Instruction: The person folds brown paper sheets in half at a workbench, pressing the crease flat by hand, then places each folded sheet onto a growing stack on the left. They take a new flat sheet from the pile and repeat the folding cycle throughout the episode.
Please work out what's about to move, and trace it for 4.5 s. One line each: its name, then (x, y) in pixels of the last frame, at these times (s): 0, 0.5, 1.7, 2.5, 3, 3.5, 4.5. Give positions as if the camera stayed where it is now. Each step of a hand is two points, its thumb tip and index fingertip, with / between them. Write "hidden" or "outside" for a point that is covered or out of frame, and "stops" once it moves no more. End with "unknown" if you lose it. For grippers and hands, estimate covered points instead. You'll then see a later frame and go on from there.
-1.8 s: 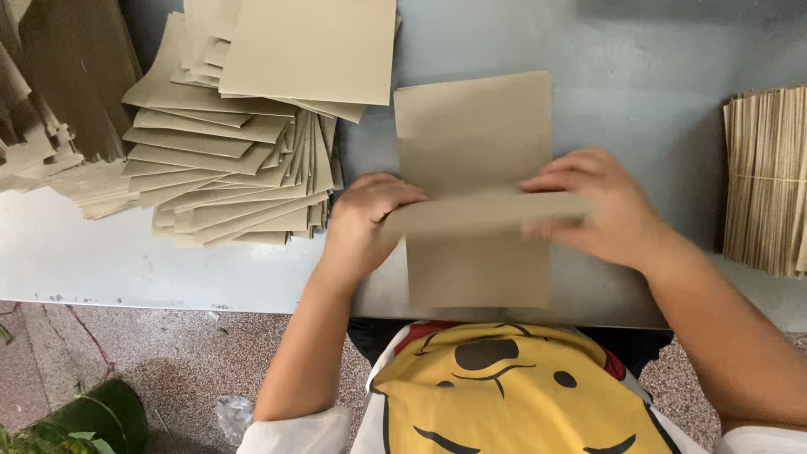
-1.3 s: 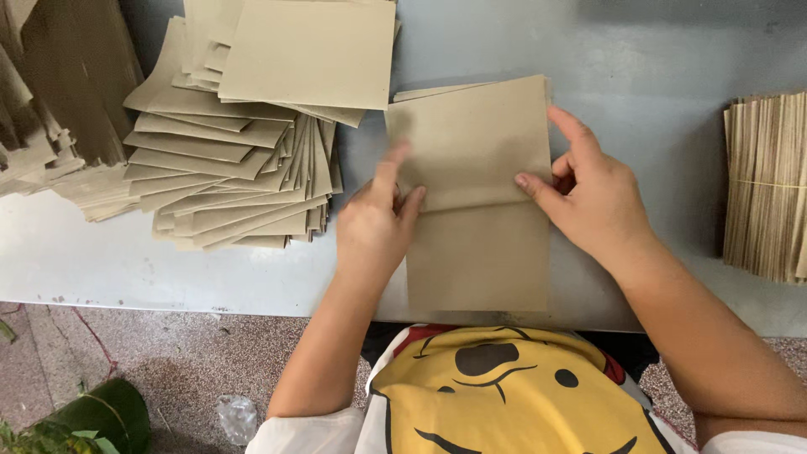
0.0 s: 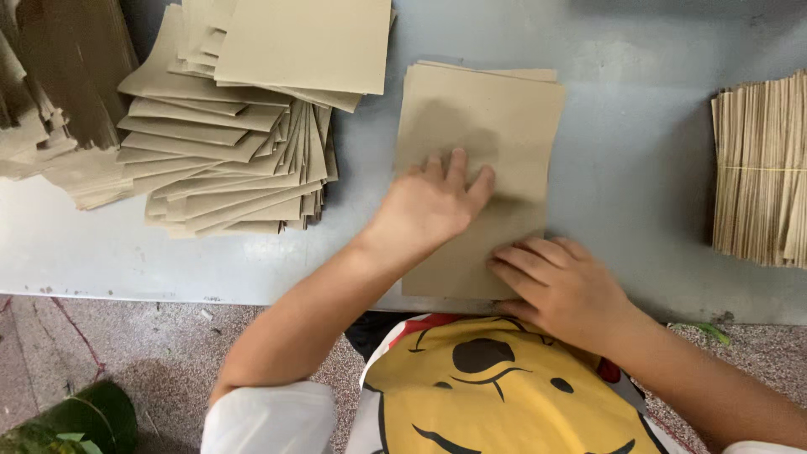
brown paper sheet: (479, 132) (305, 60) (294, 43) (294, 43) (294, 43) hidden hidden
brown paper sheet: (469, 250) (469, 250) (480, 134) (477, 137) (501, 105) (311, 42) (311, 42)
brown paper sheet: hidden hidden (473, 253) (473, 253) (473, 253) (478, 179) (478, 137)
left hand: (459, 196)/(479, 160) (297, 115)/(307, 84) (424, 161)/(407, 120) (400, 193)/(396, 176) (407, 162)/(427, 130) (413, 264)/(410, 177) (439, 197)/(454, 165)
right hand: (505, 310)/(496, 265) (515, 311)/(497, 267) (544, 168)/(563, 114) (542, 260)/(546, 196) (507, 314)/(494, 268) (519, 275)/(514, 263) (514, 79)/(508, 71)

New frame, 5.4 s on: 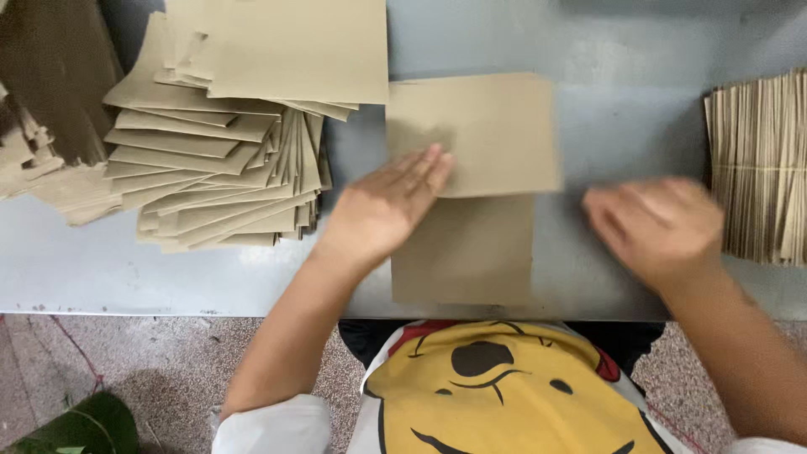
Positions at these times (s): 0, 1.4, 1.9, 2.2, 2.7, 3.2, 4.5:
brown paper sheet: (473, 136) (315, 57) (315, 57) (315, 57) (315, 57) (315, 57) hidden
brown paper sheet: (464, 252) (465, 186) (465, 186) (466, 188) (467, 147) (462, 140) (302, 53)
left hand: (418, 190)/(447, 146) (430, 301)/(425, 291) (429, 308)/(430, 289) (413, 292)/(434, 267) (415, 167)/(396, 132) (421, 199)/(419, 171) (232, 99)/(275, 64)
right hand: (586, 200)/(593, 196) (497, 315)/(492, 288) (504, 309)/(492, 282) (516, 322)/(484, 282) (531, 169)/(567, 97) (524, 154)/(534, 109) (503, 310)/(504, 270)

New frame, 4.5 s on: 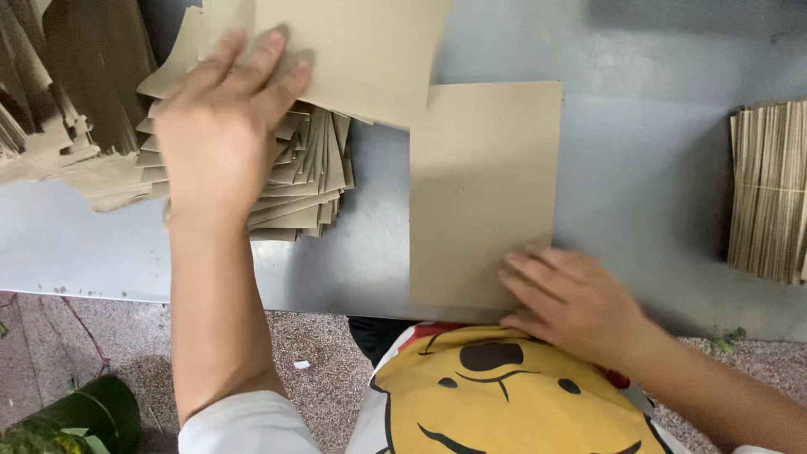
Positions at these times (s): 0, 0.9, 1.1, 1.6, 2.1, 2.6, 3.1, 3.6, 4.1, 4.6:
brown paper sheet: (483, 195) (485, 185) (486, 193) (484, 160) (485, 156) (485, 155) (482, 188) (347, 48) stops
brown paper sheet: hidden hidden hidden (480, 270) (480, 270) (480, 270) (480, 270) (480, 270) (486, 187) (487, 149)
left hand: (261, 95)/(305, 62) (426, 289)/(439, 259) (415, 277)/(439, 255) (440, 183)/(426, 161) (437, 237)/(438, 209) (432, 231)/(427, 222) (382, 176)/(385, 153) (365, 214)/(372, 185) (451, 280)/(459, 246) (450, 209)/(474, 173)
right hand: (514, 316)/(517, 276) (521, 302)/(518, 288) (541, 313)/(540, 284) (542, 188)/(574, 124) (539, 185)/(553, 145) (514, 243)/(497, 226) (511, 318)/(512, 282) (503, 319)/(500, 289) (523, 275)/(520, 261) (507, 103)/(513, 100)

